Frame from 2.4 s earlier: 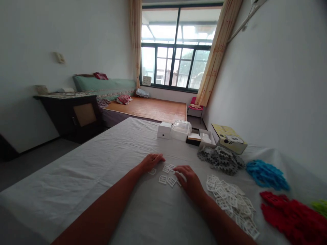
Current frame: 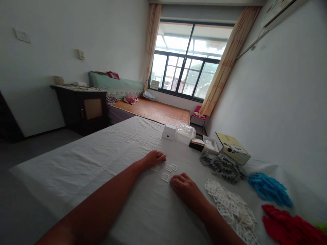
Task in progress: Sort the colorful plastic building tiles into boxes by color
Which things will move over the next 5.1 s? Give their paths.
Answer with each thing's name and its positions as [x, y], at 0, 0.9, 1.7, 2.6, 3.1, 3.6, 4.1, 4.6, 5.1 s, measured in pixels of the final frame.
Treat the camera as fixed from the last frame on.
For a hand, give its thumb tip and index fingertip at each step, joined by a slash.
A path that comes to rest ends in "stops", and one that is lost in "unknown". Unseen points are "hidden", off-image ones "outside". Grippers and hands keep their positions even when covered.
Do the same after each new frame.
white square plastic tile: [155, 168] [155, 168] [155, 168] [155, 168] [155, 168] [155, 168] [155, 168] [155, 168] [170, 171]
white square plastic tile: [169, 168] [169, 168] [172, 180] [173, 179] hidden hidden hidden hidden hidden
white square plastic tile: [174, 167] [174, 167] hidden [201, 184] hidden hidden hidden hidden hidden
left hand: [166, 156]/[165, 161] [166, 156]/[165, 162] [166, 156]/[165, 162] [166, 156]/[165, 162] [166, 156]/[165, 161] [166, 156]/[165, 162] [166, 156]/[165, 161] [169, 156]/[169, 162] [169, 150]/[172, 158]
right hand: [173, 187]/[167, 184] [191, 174]/[187, 173] [177, 182]/[174, 178] [203, 179]/[199, 181] [174, 184]/[170, 181] [188, 176]/[185, 171] [176, 184]/[172, 184] [176, 183]/[171, 175] [159, 193]/[155, 178]

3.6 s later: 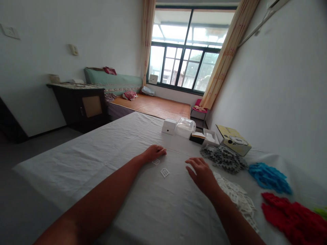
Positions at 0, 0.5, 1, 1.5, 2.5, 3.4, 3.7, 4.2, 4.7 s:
white square plastic tile: [156, 161] [156, 161] [156, 161] [171, 163] [201, 168] hidden hidden hidden hidden
left hand: [166, 150]/[166, 155] [166, 150]/[166, 155] [168, 150]/[169, 155] [169, 144]/[172, 151] [169, 146]/[171, 152] [171, 154]/[172, 155] [185, 175]/[185, 176] [196, 182]/[200, 178] unknown
right hand: [188, 168]/[185, 164] [176, 176]/[172, 177] [176, 176]/[171, 168] [159, 185]/[155, 172] [197, 165]/[195, 164] [178, 200]/[172, 190] [184, 196]/[178, 191] [182, 187]/[175, 180] unknown

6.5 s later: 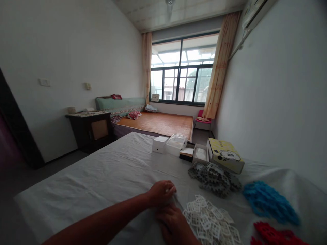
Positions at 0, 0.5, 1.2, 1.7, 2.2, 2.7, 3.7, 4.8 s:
black cardboard box: [187, 152] [187, 152] [182, 166] [171, 184] [170, 187] [169, 191] [174, 198] [173, 194]
white rectangular box insert: [187, 151] [187, 151] [181, 163] [170, 184] [166, 188] [163, 193] [199, 190] [151, 220]
left hand: [174, 188]/[177, 192] [186, 164]/[186, 154] [180, 173]/[178, 174] [165, 204]/[164, 205] unknown
right hand: [162, 226]/[153, 220] [157, 222]/[156, 218] [161, 222]/[155, 222] [161, 233]/[152, 228] [164, 228]/[159, 206] [160, 211]/[157, 202] [210, 215]/[211, 209] [197, 229]/[205, 205]

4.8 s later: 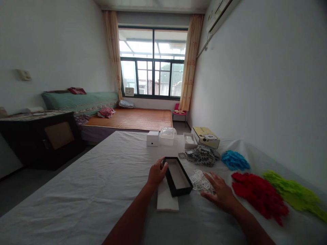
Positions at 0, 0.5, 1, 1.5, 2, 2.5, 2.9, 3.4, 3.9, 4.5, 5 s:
bunch of white plastic tiles: [202, 182] [201, 180] [204, 179] [182, 167] [178, 176] stops
left hand: [166, 164]/[165, 158] [169, 165]/[171, 166] [169, 167]/[170, 173] [169, 168]/[168, 175] stops
right hand: [204, 191]/[205, 174] [208, 184]/[203, 175] [211, 180]/[206, 173] [184, 168]/[181, 163] [192, 166]/[186, 164] [193, 188]/[188, 178] [194, 185]/[190, 181] [180, 171]/[179, 168] [203, 184]/[202, 176] [199, 187]/[197, 182] [201, 183]/[201, 184]

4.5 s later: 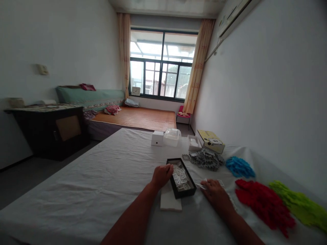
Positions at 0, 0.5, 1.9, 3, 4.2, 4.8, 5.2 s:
black cardboard box: [181, 178] [181, 177] [180, 181] [180, 177] [182, 178] [181, 173] [173, 164]
white rectangular box insert: [170, 199] [170, 199] [170, 199] [170, 199] [170, 199] [170, 199] [170, 187]
bunch of white plastic tiles: [180, 178] [180, 178] [178, 181] [181, 177] [181, 178] [181, 174] [174, 165]
left hand: [172, 167]/[171, 174] [172, 167]/[170, 174] [172, 167]/[170, 174] [173, 166]/[170, 174] [173, 166]/[171, 174] [173, 166]/[171, 174] [167, 160]/[166, 169]
right hand: [203, 189]/[201, 184] [205, 186]/[204, 186] [176, 169]/[173, 167] [218, 194]/[216, 194] [199, 182]/[195, 180] [173, 210]/[171, 202] [178, 200]/[172, 192]

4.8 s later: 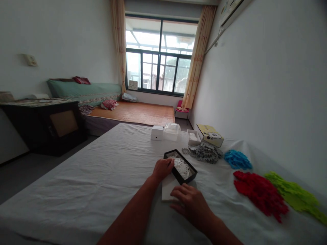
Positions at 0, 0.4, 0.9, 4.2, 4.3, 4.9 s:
black cardboard box: [181, 167] [172, 158] [176, 163] outside stops
white rectangular box insert: [169, 189] [171, 180] [215, 161] outside stops
bunch of white plastic tiles: [182, 167] [175, 159] [178, 164] hidden hidden hidden
left hand: [174, 160]/[172, 168] [167, 154]/[167, 163] [170, 157]/[169, 166] [175, 158]/[175, 157] [179, 159]/[179, 159] [179, 161]/[182, 160]
right hand: [174, 202]/[173, 194] [178, 192]/[173, 185] [233, 176]/[231, 171] outside outside [203, 155]/[200, 151]

